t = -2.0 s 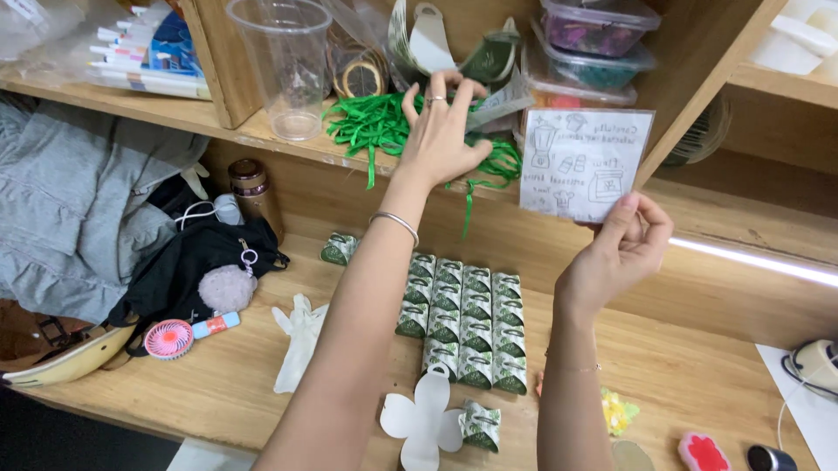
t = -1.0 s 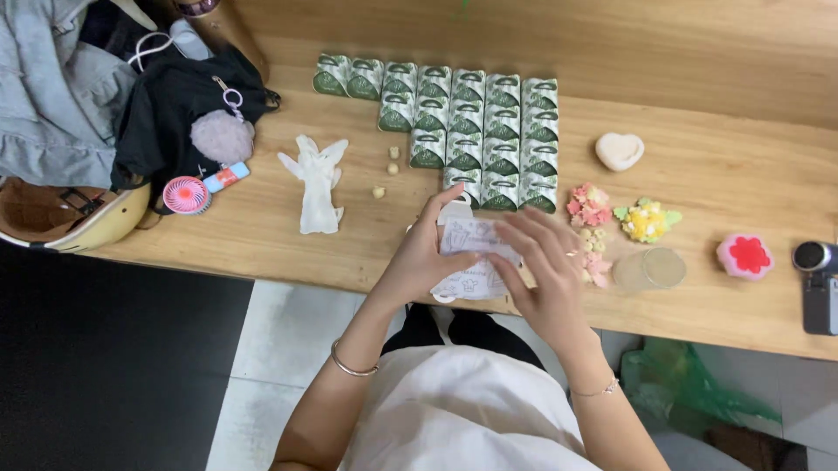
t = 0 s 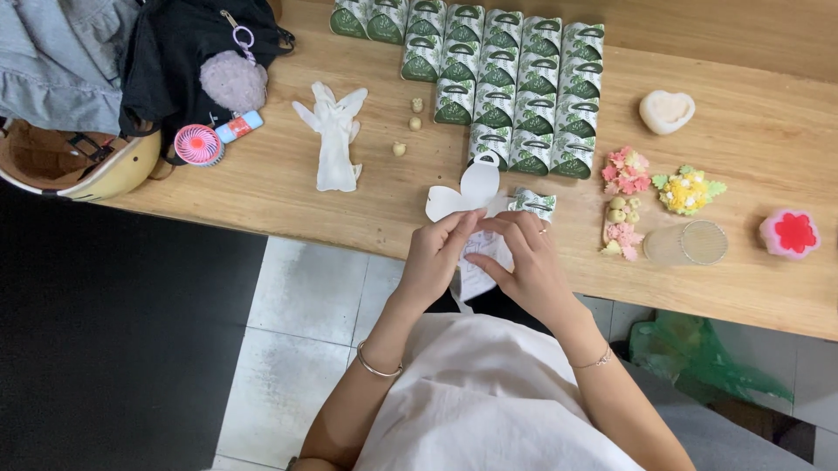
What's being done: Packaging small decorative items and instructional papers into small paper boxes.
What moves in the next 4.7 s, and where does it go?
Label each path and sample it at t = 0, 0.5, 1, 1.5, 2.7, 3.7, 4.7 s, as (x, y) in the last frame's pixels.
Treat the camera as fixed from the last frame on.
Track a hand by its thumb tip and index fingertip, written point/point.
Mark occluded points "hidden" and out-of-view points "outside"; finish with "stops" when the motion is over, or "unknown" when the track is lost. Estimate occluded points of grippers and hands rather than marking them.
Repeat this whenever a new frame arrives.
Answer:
clear pouch with printed white paper backing: (479, 262) (473, 250) (448, 225) (401, 194) (404, 200) (432, 200) (429, 212)
small cream figurine: (418, 105) (418, 105) (418, 105) (418, 105) (410, 102) (457, 192) (466, 202)
small cream figurine: (415, 123) (415, 123) (415, 123) (415, 123) (392, 96) (443, 163) (450, 176)
left hand: (472, 221)/(483, 217) (477, 232)/(488, 209) (451, 261)/(454, 182) (412, 221)/(397, 177) (411, 228)/(396, 175) (436, 236)/(419, 155) (425, 246)/(402, 167)
right hand: (472, 259)/(485, 228) (468, 270)/(470, 247) (462, 254)/(451, 249) (428, 84)/(422, 70) (398, 111)/(394, 96) (455, 176)/(444, 173) (457, 183)/(450, 184)

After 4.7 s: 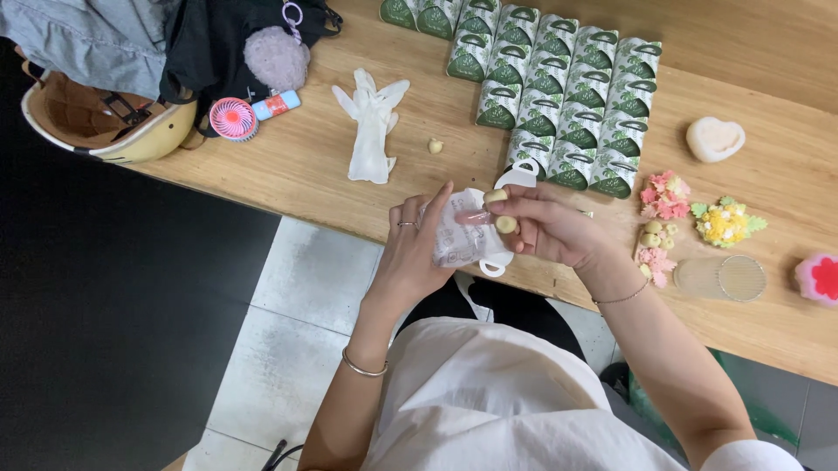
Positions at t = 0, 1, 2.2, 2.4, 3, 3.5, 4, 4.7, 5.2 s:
clear pouch with printed white paper backing: (466, 230) (468, 244) (472, 232) (472, 234) (479, 233) (481, 241) (483, 240) (469, 235) (477, 241)
small cream figurine: (505, 224) hidden (465, 224) (463, 239) (466, 246) (465, 249) (461, 249) (449, 236) (460, 239)
small cream figurine: (496, 198) hidden hidden (487, 231) (474, 221) (474, 223) (473, 225) (476, 218) hidden
left hand: (456, 264)/(445, 182) (465, 268)/(459, 191) (474, 253)/(475, 224) (474, 253)/(478, 223) (459, 228)/(483, 218) (447, 214)/(482, 211) (455, 252)/(477, 216) (457, 263)/(473, 209) (475, 279)/(486, 217)
right hand: (500, 205)/(492, 204) (474, 243)/(480, 222) (492, 238)/(484, 189) (493, 242)/(491, 180) (500, 235)/(498, 185) (482, 252)/(475, 189) (499, 257)/(483, 203) (500, 258)/(495, 199) (482, 253)/(484, 187)

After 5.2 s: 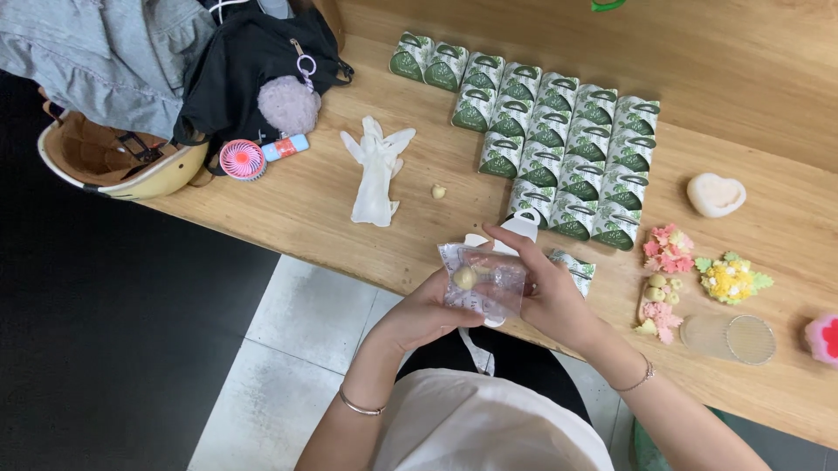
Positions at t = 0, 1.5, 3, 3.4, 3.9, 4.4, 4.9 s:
clear pouch with printed white paper backing: (482, 280) (486, 277) (448, 256) (415, 252) (433, 246) (492, 260) (519, 284)
small cream figurine: (465, 277) (472, 284) (434, 272) (399, 266) hidden hidden hidden
small cream figurine: hidden hidden (437, 258) (396, 250) (413, 243) hidden hidden
small cream figurine: (439, 191) (439, 191) (439, 191) (443, 184) (495, 196) (493, 271) (512, 298)
left hand: (479, 317)/(491, 256) (449, 239)/(487, 249) (424, 240)/(452, 248) (379, 236)/(412, 234) (419, 245)/(426, 232) (476, 245)/(494, 236) (503, 273)/(517, 257)
right hand: (486, 291)/(490, 228) (487, 299)/(497, 238) (478, 247)/(484, 201) (449, 199)/(443, 173) (496, 201)/(493, 187) (505, 290)/(493, 262) (567, 291)/(551, 275)

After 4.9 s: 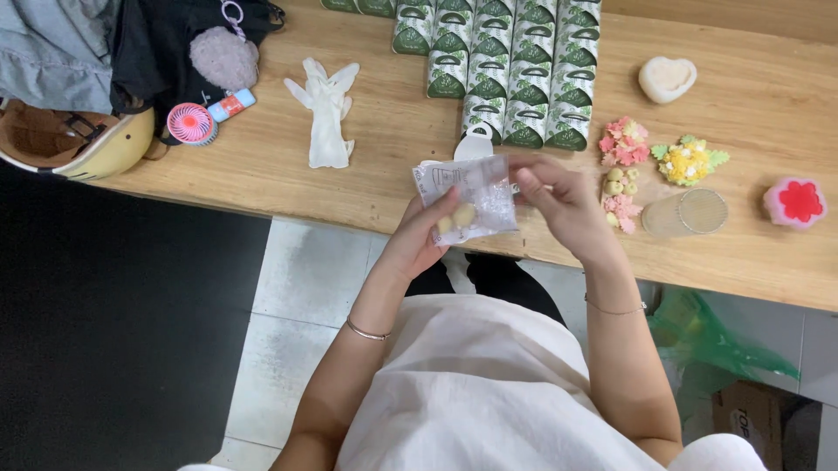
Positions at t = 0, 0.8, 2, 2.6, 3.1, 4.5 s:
small cream figurine: (463, 215) (468, 211) (493, 208) (500, 209) (497, 210) hidden
left hand: (449, 190)/(467, 175) (459, 198)/(466, 182) (453, 183)/(476, 187) (486, 230)/(490, 195) (484, 226)/(480, 183) (458, 236)/(468, 217)
right hand: (510, 194)/(494, 183) (516, 188)/(529, 167) (516, 182)/(517, 179) (519, 176)/(516, 181) (510, 183)/(508, 191) (467, 199)/(474, 178)

